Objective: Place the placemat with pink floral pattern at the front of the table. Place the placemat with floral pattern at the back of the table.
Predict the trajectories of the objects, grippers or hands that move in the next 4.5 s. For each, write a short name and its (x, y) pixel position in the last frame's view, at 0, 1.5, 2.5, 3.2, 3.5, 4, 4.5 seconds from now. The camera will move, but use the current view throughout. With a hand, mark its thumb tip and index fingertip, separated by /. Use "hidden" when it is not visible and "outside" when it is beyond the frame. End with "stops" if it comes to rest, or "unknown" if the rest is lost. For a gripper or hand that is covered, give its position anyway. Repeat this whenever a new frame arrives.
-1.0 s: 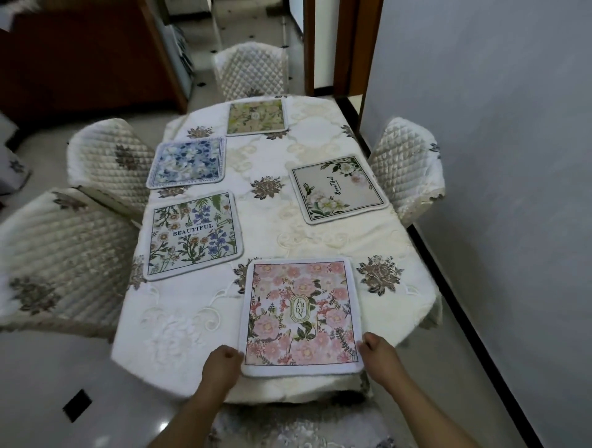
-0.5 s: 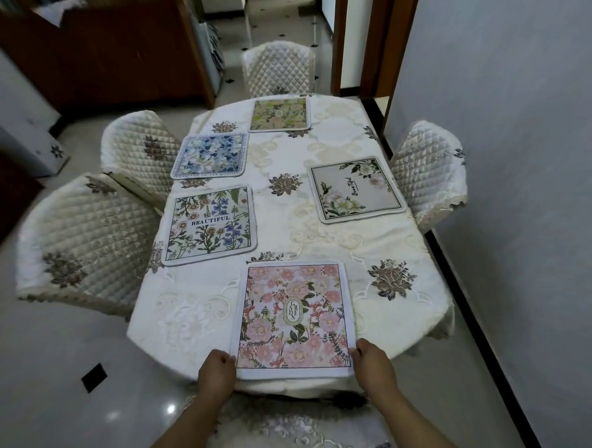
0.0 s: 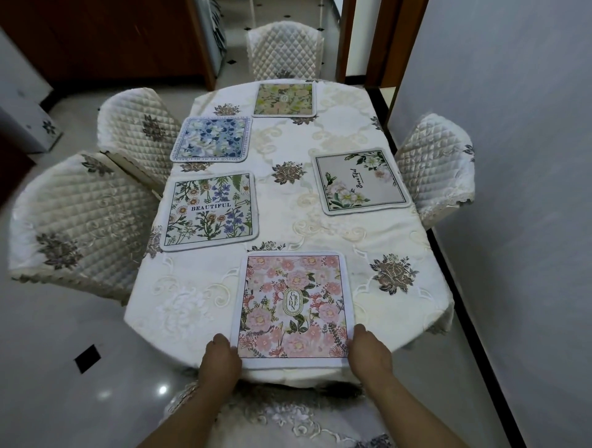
white wildflower placemat with BEAUTIFUL text: (211, 209) (211, 209) (211, 209) (211, 209) (209, 210) (207, 211) (162, 195)
left hand: (230, 349)/(227, 351) (59, 273)/(67, 254) (78, 195)/(89, 184) (117, 200)/(128, 195) (156, 210)/(154, 209) (161, 197)/(156, 200) (142, 153)/(139, 158)
right hand: (355, 340)/(356, 338) (170, 267)/(179, 259) (136, 216)/(148, 209) (181, 238)/(193, 238) (228, 222)/(244, 220) (238, 220)/(239, 228) (153, 226)/(142, 231)

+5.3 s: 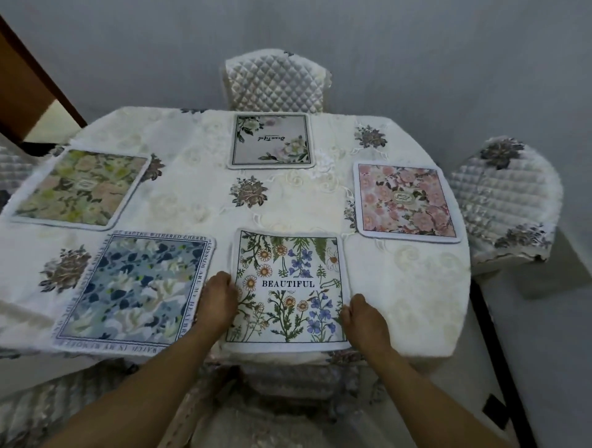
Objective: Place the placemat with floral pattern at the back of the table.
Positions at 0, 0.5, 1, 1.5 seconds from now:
left hand: (229, 285)/(230, 291) (234, 288)/(232, 289) (242, 293)/(235, 286) (253, 310)/(244, 288)
right hand: (345, 305)/(353, 314) (347, 310)/(353, 321) (354, 314)/(360, 325) (343, 318)/(349, 314)

